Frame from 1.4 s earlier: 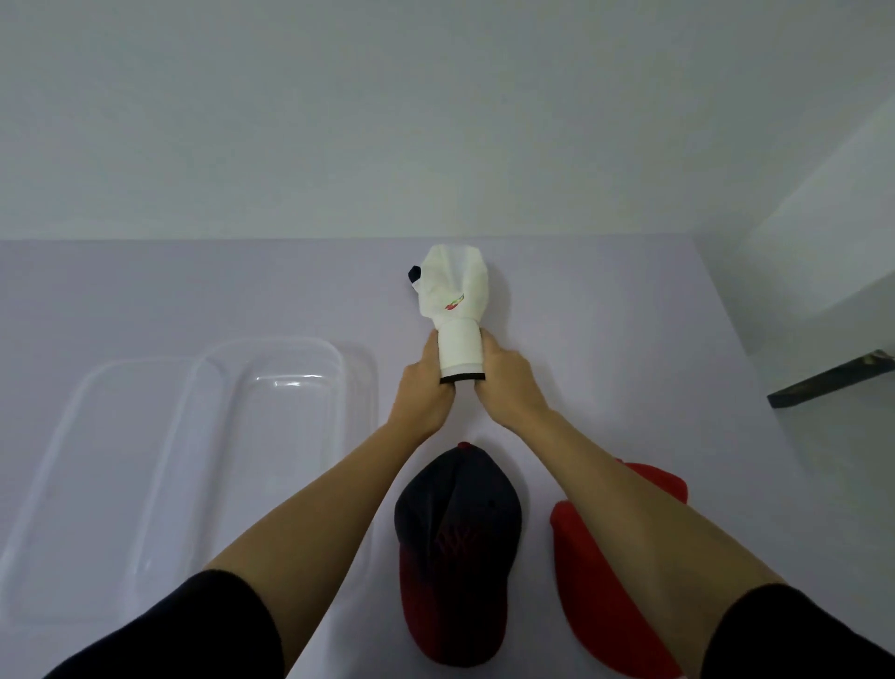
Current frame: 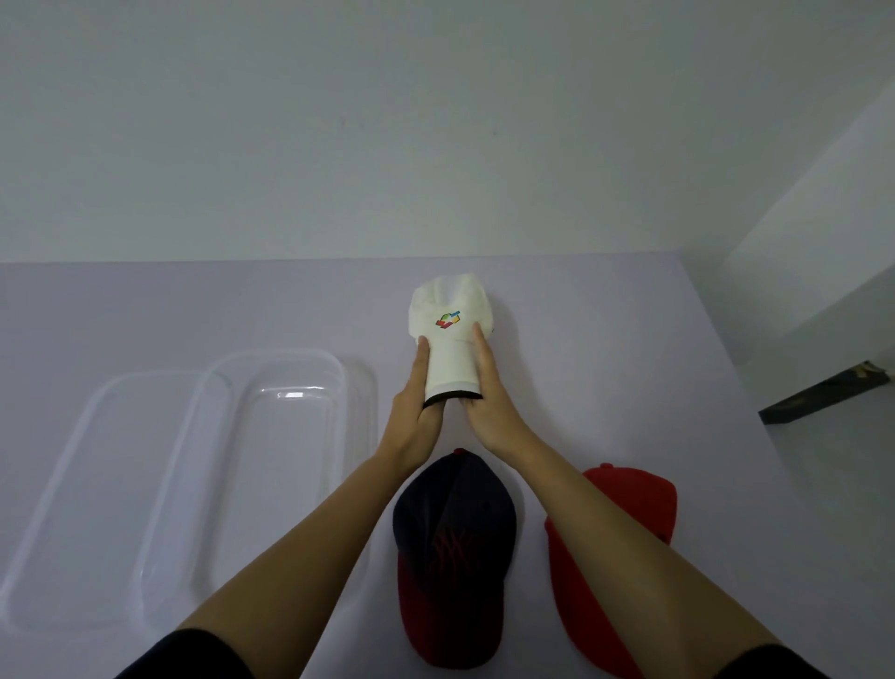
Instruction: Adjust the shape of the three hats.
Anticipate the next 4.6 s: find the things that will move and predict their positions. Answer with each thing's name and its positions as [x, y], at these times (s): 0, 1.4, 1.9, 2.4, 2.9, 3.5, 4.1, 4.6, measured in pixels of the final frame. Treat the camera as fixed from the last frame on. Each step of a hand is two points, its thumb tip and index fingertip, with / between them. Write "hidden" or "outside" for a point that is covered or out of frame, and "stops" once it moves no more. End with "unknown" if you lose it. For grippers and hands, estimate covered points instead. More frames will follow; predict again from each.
white cap with colorful star logo: [450, 336] [463, 355] [473, 336] [463, 329] [462, 348] [452, 352] [455, 358] [446, 363]
left hand: [443, 382]/[424, 335] [482, 288]/[452, 317] [455, 288]/[446, 301] [438, 321]/[442, 316] [399, 315]/[400, 289] [407, 306]/[404, 325] [431, 314]/[420, 331] [437, 301]/[425, 336]
right hand: [448, 381]/[474, 322] [546, 330]/[496, 338] [508, 334]/[481, 323] [502, 347]/[469, 350] [507, 365]/[486, 361] [494, 365]/[478, 361] [494, 369]/[480, 365] [488, 370]/[473, 364]

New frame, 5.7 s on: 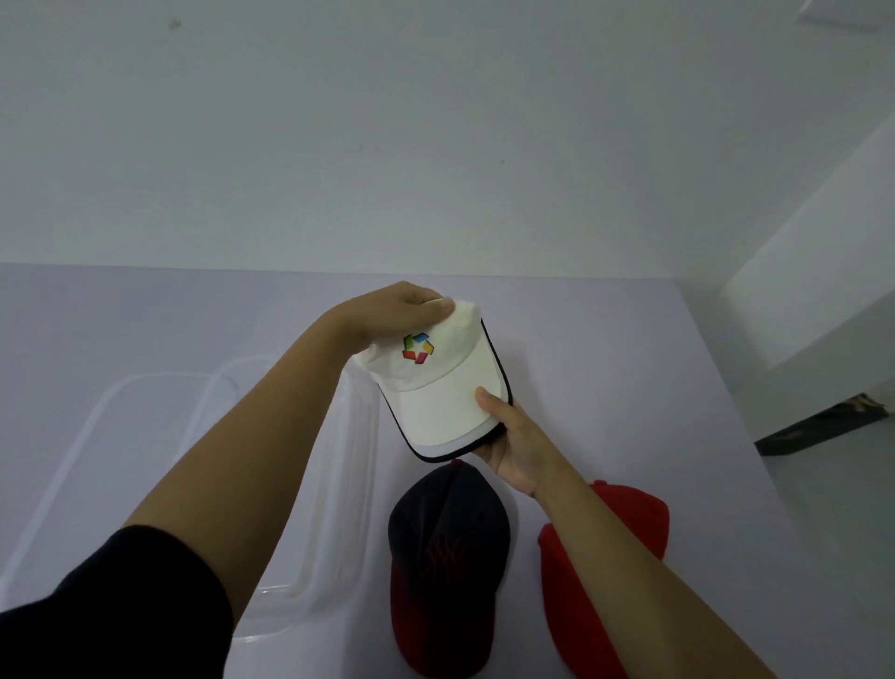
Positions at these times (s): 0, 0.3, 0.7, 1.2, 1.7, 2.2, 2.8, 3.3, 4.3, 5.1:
white cap with colorful star logo: [438, 378] [486, 347] [462, 383] [460, 400] [462, 400] [458, 404] [458, 409] [457, 409] [457, 398] [457, 398]
left hand: [455, 292]/[457, 316] [423, 331]/[405, 338] [437, 397]/[437, 398] [431, 408]/[420, 423] [439, 354]/[444, 350] [440, 355]/[441, 357] [453, 356]/[451, 361] [423, 356]/[431, 349] [532, 439]/[534, 439] [551, 525]/[561, 520]
right hand: [476, 389]/[460, 378] [512, 376]/[499, 366] [478, 407]/[473, 410] [480, 423]/[501, 425] [490, 363]/[486, 350] [480, 359]/[475, 352] [469, 359]/[468, 360] [489, 363]/[485, 355] [615, 433]/[603, 425] [674, 512]/[660, 514]

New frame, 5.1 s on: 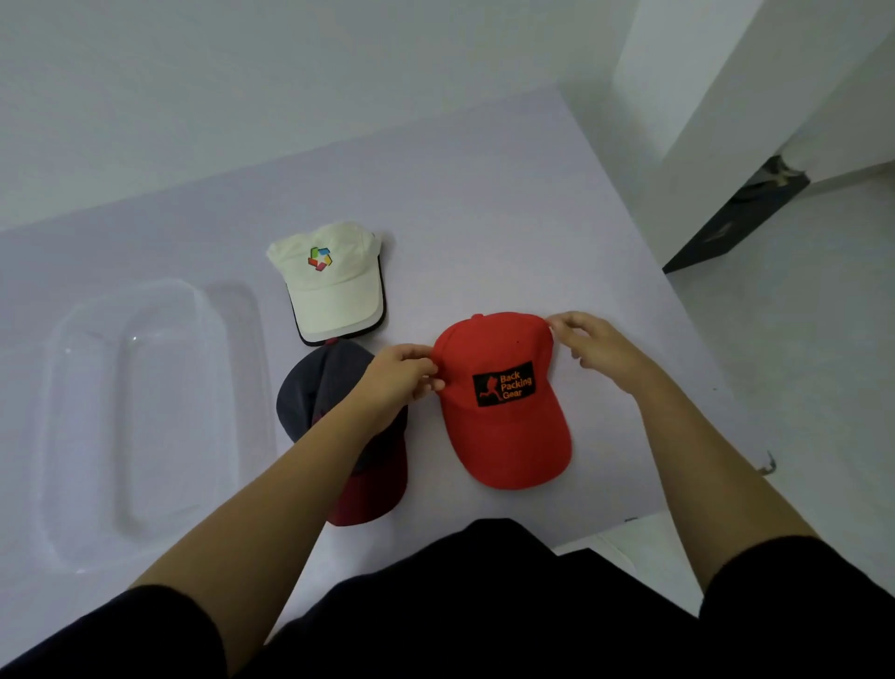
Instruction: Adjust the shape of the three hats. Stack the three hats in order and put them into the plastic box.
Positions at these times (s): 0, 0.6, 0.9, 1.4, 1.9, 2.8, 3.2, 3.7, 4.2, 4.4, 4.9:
navy cap with maroon brim: [350, 431] [350, 431] [350, 431] [345, 437] [348, 434] [258, 434] [57, 450] [134, 466] stops
left hand: [432, 369]/[443, 361] [352, 365]/[348, 338] [273, 393]/[268, 381] [286, 385]/[296, 399] [293, 385]/[300, 400] [191, 368]/[199, 384] outside [70, 421]/[74, 432] [68, 408]/[78, 431] [11, 368]/[42, 395] [288, 317]/[310, 333]
right hand: [550, 322]/[542, 329] [536, 300]/[528, 287] [376, 375]/[383, 359] [371, 376]/[371, 390] [377, 369]/[380, 379] [288, 343]/[304, 353] [75, 356]/[107, 366] [158, 392]/[195, 393] [184, 386]/[204, 381] [155, 351]/[171, 327] [368, 310]/[390, 276]

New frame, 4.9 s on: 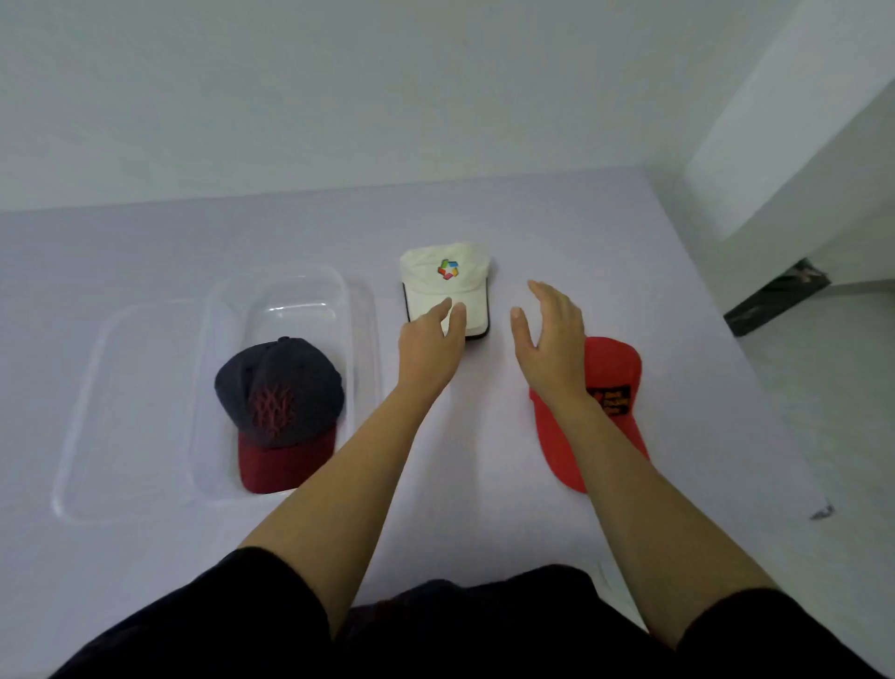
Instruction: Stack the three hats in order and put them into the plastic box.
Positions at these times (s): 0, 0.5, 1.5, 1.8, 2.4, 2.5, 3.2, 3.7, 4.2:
navy cap with maroon brim: [281, 413] [281, 413] [281, 413] [281, 413] [266, 414] [268, 411] [260, 410] [276, 409] [282, 409]
red cap with black patch: [594, 410] [598, 414] [360, 330] [182, 312] [159, 228] [178, 224] [250, 283] [282, 318] [287, 320]
left hand: [462, 307]/[464, 325] [607, 354]/[562, 352] [327, 267]/[337, 257] [109, 250]/[166, 234] [105, 163]/[156, 161] [131, 162]/[168, 158] [227, 255]/[236, 237] [265, 324]/[276, 315] [268, 321]/[265, 306]
right hand: [527, 311]/[539, 289] [620, 378]/[623, 361] [447, 270]/[452, 264] [327, 295]/[322, 295] [258, 391]/[309, 357] [268, 387]/[305, 356] [283, 392]/[290, 367] [286, 380]/[293, 345] [288, 377]/[316, 313]

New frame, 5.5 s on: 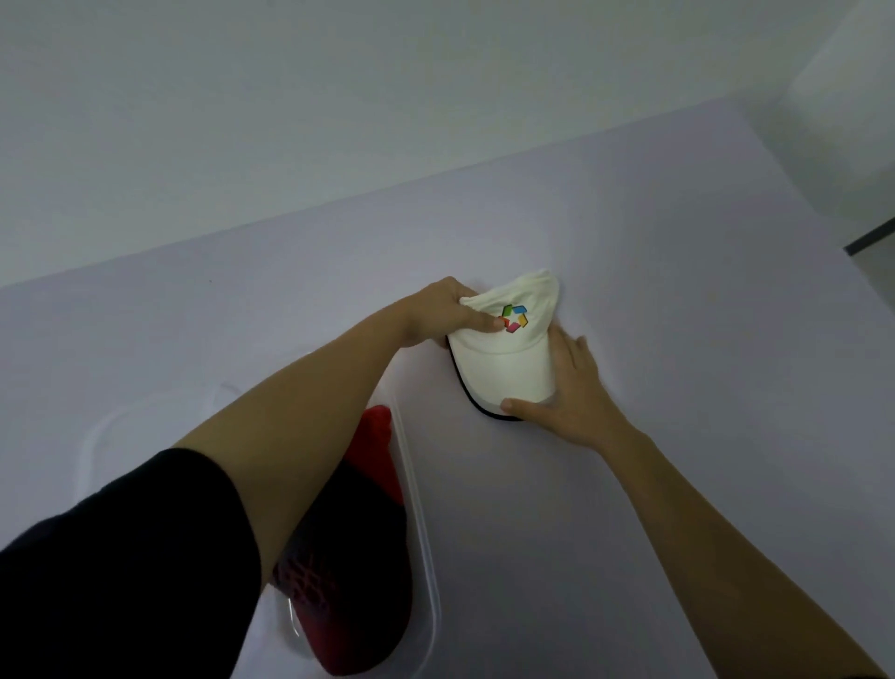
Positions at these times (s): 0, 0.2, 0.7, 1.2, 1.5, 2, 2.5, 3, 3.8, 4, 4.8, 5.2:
white cap with colorful star logo: [506, 347] [507, 336] [336, 248] [120, 280] [119, 288] [217, 316] [257, 415] [272, 432] [312, 412] [316, 423] [311, 420] [301, 422]
navy cap with maroon brim: [344, 560] [344, 560] [344, 560] [344, 560] [320, 566] [265, 628] outside outside outside stops
red cap with black patch: [375, 445] [375, 445] [375, 445] [375, 445] [268, 456] [233, 500] [244, 520] [243, 532] [235, 534] stops
left hand: [504, 332]/[493, 330] [503, 308]/[504, 307] [265, 215]/[287, 206] outside/[46, 242] [13, 272]/[61, 248] [154, 299]/[164, 302] [196, 445]/[225, 417] [264, 416]/[272, 415] [285, 415]/[296, 412] [290, 426]/[307, 420] [271, 404]/[258, 393] [233, 402]/[241, 404]
right hand: [496, 403]/[543, 319] [497, 395]/[545, 308] [372, 477]/[438, 322] [302, 529]/[315, 392] [308, 548]/[326, 440] [300, 606]/[292, 489] [318, 624]/[306, 498] [324, 627]/[310, 496] [392, 382]/[395, 355] [388, 368]/[390, 367] [357, 373]/[365, 353] [354, 377]/[355, 361]

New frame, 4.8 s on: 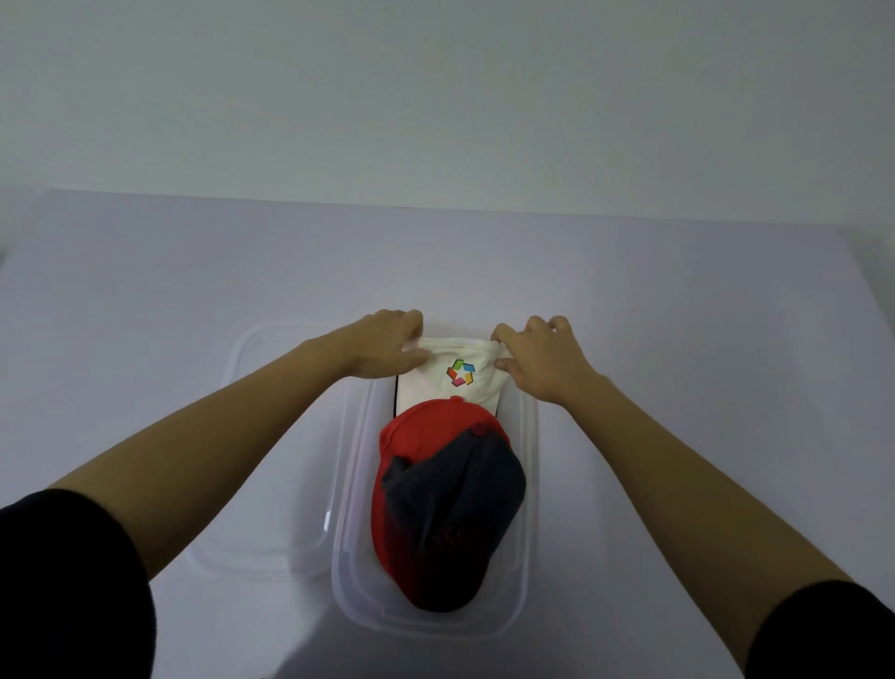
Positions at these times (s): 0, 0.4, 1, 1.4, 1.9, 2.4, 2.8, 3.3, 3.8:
white cap with colorful star logo: [453, 377] [444, 376] [445, 353] stops
navy cap with maroon brim: [452, 515] [452, 515] [452, 515] [452, 515] [452, 515] [452, 515] [436, 504] [426, 521] [438, 540]
red cap with black patch: [436, 431] [436, 431] [428, 405] [426, 401] [418, 414] [424, 398] [417, 400] [417, 400] [430, 390]
left hand: [427, 354]/[413, 343] [389, 343]/[389, 347] [394, 389]/[394, 395] [413, 406]/[414, 393] [436, 397]/[427, 407] [427, 380]/[412, 379] [417, 441]/[405, 454] [402, 411]/[396, 424] [419, 409]/[413, 431]
right hand: [497, 352]/[501, 339] [494, 354]/[493, 342] [489, 395]/[528, 422] [483, 400]/[484, 400] [481, 388]/[482, 417] [475, 383]/[490, 392] [478, 434]/[479, 424] [467, 414]/[486, 421] [474, 377]/[493, 396]

